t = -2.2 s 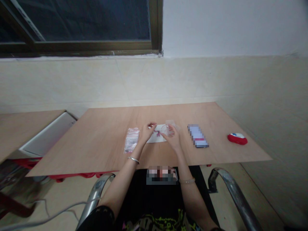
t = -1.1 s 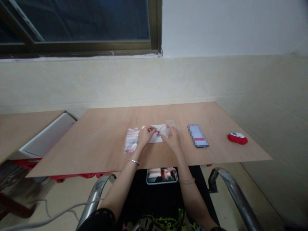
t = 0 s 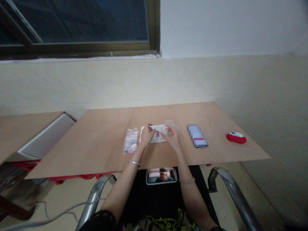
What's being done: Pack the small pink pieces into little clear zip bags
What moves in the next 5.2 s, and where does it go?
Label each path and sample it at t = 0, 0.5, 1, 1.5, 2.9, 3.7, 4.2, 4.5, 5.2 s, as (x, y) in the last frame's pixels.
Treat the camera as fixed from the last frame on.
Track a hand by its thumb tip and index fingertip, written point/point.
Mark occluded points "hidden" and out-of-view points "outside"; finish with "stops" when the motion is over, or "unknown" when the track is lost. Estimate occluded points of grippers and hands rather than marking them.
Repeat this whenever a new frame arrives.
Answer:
left hand: (155, 129)/(154, 126) (158, 135)/(157, 136) (156, 135)/(157, 136) (157, 135)/(157, 135) (158, 135)/(158, 136) (163, 124)/(164, 125) (164, 127)/(164, 129) (165, 128)/(165, 129) (151, 131)/(153, 128)
right hand: (161, 133)/(166, 126) (165, 131)/(172, 122) (164, 131)/(172, 122) (162, 133)/(168, 124) (166, 129)/(173, 124) stops

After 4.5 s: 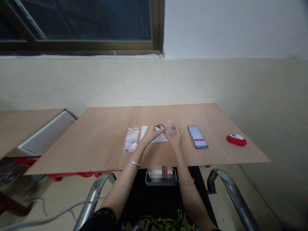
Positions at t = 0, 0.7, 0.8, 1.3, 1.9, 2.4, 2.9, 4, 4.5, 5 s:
small clear zip bag: (170, 130) (170, 129) (170, 130) (168, 130) (167, 131) (165, 130) (161, 133) (159, 132) (156, 133) (154, 132)
left hand: (166, 128)/(166, 129) (151, 131)/(154, 128) (151, 132)/(154, 128) (150, 129)/(151, 126) (164, 127)/(165, 124) (163, 129)/(163, 129) (160, 127)/(160, 129) (159, 137)/(159, 137) stops
right hand: (165, 131)/(172, 124) (165, 131)/(172, 124) (165, 131)/(172, 124) (164, 132)/(170, 125) (162, 133)/(168, 125) (162, 133)/(169, 123) (168, 128)/(166, 129) (165, 132)/(165, 129) (162, 141)/(160, 135) (162, 139)/(161, 139)

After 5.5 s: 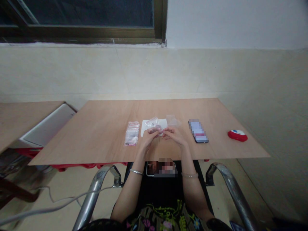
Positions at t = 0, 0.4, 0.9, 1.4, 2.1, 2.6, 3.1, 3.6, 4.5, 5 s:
small clear zip bag: (154, 126) (154, 126) (155, 128) (156, 128) (159, 125) (159, 125) (158, 129) (159, 130) (159, 132) (159, 134)
left hand: (161, 132)/(161, 130) (161, 130)/(162, 129) (161, 131)/(162, 128) (162, 132)/(162, 133) (160, 131)/(159, 128) (160, 131)/(160, 128) (160, 132)/(160, 133) (160, 132)/(159, 135) (161, 135)/(160, 137) (161, 138)/(161, 140)

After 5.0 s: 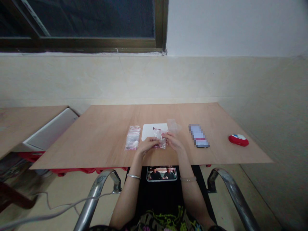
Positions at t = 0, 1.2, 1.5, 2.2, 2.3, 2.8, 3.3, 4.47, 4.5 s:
left hand: (162, 142)/(162, 144) (155, 131)/(156, 131) (155, 130)/(155, 129) (154, 130)/(154, 130) (155, 130)/(155, 130) (156, 131)/(156, 131) (155, 131)/(155, 131) (158, 132)/(159, 131) (158, 132)/(159, 131)
right hand: (162, 135)/(163, 136) (164, 130)/(163, 130) (165, 128)/(165, 129) (164, 129)/(164, 129) (165, 129)/(164, 129) (162, 129)/(161, 130) (158, 132)/(157, 131) (161, 131)/(161, 131) (161, 131)/(161, 131)

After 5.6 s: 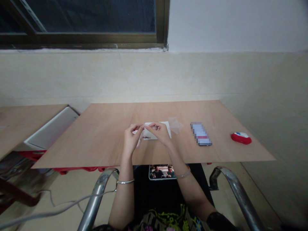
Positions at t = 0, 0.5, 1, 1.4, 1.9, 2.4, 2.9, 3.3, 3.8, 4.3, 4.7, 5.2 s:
small clear zip bag: (146, 133) (134, 142) (134, 143) (135, 143) (133, 147) stops
small clear zip bag: hidden (176, 126) (176, 126) (176, 126) (176, 126) (176, 126) (176, 127) (175, 123) (167, 121) (167, 123) (165, 121) (171, 123)
left hand: (144, 127)/(145, 127) (130, 134)/(130, 136) (129, 136)/(130, 135) (129, 136)/(129, 134) (151, 132)/(150, 126) (157, 134)/(155, 127) (147, 134)/(140, 129) (159, 125)/(161, 126) (166, 124)/(169, 130) (165, 128)/(167, 130) (166, 128)/(168, 127) (167, 128)/(170, 124)
right hand: (146, 127)/(147, 128) (132, 133)/(138, 138) (137, 135)/(139, 138) (136, 137)/(138, 134) unknown

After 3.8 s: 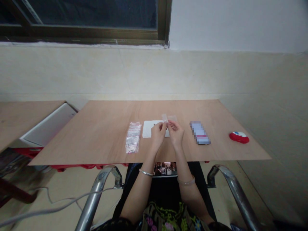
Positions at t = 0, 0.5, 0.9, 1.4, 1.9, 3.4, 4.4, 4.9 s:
small clear zip bag: (167, 119) (167, 121) (165, 119) (171, 121) (170, 122) (169, 128) (168, 128) (166, 130)
left hand: (166, 123)/(168, 128) (165, 126)/(167, 128) (165, 126)/(168, 126) (166, 127)/(170, 123) (168, 125)/(170, 125) (164, 127)/(167, 126) (169, 128)/(170, 127) (165, 128)/(168, 131)
right hand: (168, 124)/(167, 122) (166, 126)/(164, 125) (168, 125)/(165, 126) (170, 124)/(167, 125) (168, 123)/(168, 126) (170, 126)/(169, 129) (166, 134)/(165, 121) (163, 132)/(166, 121)

